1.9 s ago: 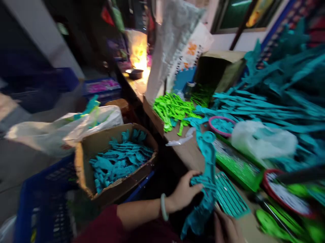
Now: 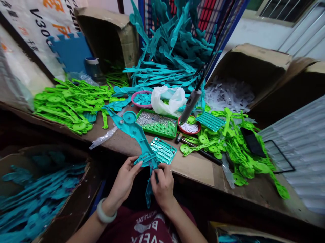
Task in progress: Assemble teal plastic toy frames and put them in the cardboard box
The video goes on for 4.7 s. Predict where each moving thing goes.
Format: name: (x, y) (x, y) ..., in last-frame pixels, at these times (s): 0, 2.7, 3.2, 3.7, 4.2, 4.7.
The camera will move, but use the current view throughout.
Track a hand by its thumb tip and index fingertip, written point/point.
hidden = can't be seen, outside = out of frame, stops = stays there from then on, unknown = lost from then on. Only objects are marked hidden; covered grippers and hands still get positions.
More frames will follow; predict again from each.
teal plastic toy frame: (147, 153) hidden hidden (178, 169) (163, 161) (144, 156)

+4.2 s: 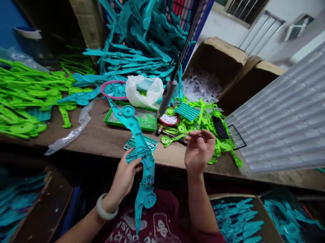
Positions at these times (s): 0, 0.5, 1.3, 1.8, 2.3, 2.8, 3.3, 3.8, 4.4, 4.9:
teal plastic toy frame: (144, 153) (122, 150) (113, 157) (113, 156) (89, 168) (90, 141) (91, 136) (101, 134) (98, 140) (98, 136)
left hand: (142, 156)/(138, 148) (122, 156)/(116, 151) (112, 163)/(105, 156) (111, 171)/(118, 167) (116, 176)/(120, 172) (101, 158)/(108, 157) (85, 150)/(110, 150) (98, 151)/(114, 144) (98, 154)/(118, 157) (98, 151)/(114, 148)
right hand: (199, 136)/(203, 131) (138, 185)/(144, 180) (174, 129)/(170, 135) (166, 172)/(151, 176) (127, 143)/(130, 144) (128, 141)/(128, 142) (116, 146)/(119, 146) (116, 160)/(113, 160) (131, 135)/(131, 138) (115, 154)/(114, 153)

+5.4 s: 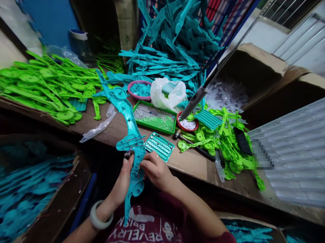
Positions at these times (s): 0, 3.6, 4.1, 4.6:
teal plastic toy frame: (135, 140) hidden outside hidden

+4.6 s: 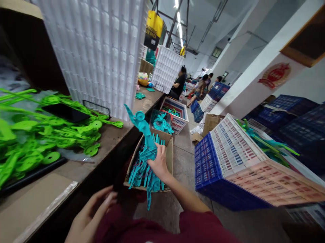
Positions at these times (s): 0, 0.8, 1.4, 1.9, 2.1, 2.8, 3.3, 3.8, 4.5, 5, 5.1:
teal plastic toy frame: (149, 150) (78, 200) outside hidden hidden hidden hidden outside outside outside outside
left hand: (111, 189)/(112, 180) (64, 187)/(82, 182) unknown
right hand: (150, 158)/(154, 143) (64, 150)/(56, 154) (152, 125)/(145, 121) (140, 117)/(140, 112) (57, 171)/(41, 169) outside outside outside outside outside outside

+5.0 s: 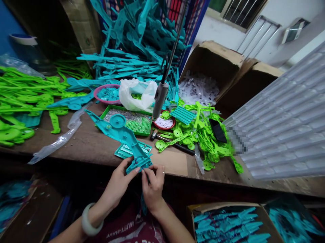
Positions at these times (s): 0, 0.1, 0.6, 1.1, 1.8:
left hand: (140, 166)/(137, 157) (140, 165)/(137, 157) (143, 166)/(140, 156) (146, 161)/(141, 153) (136, 161)/(134, 155)
right hand: (146, 172)/(143, 171) (145, 169)/(144, 166) (150, 152)/(150, 154) (150, 149)/(150, 151) (168, 144)/(166, 145)

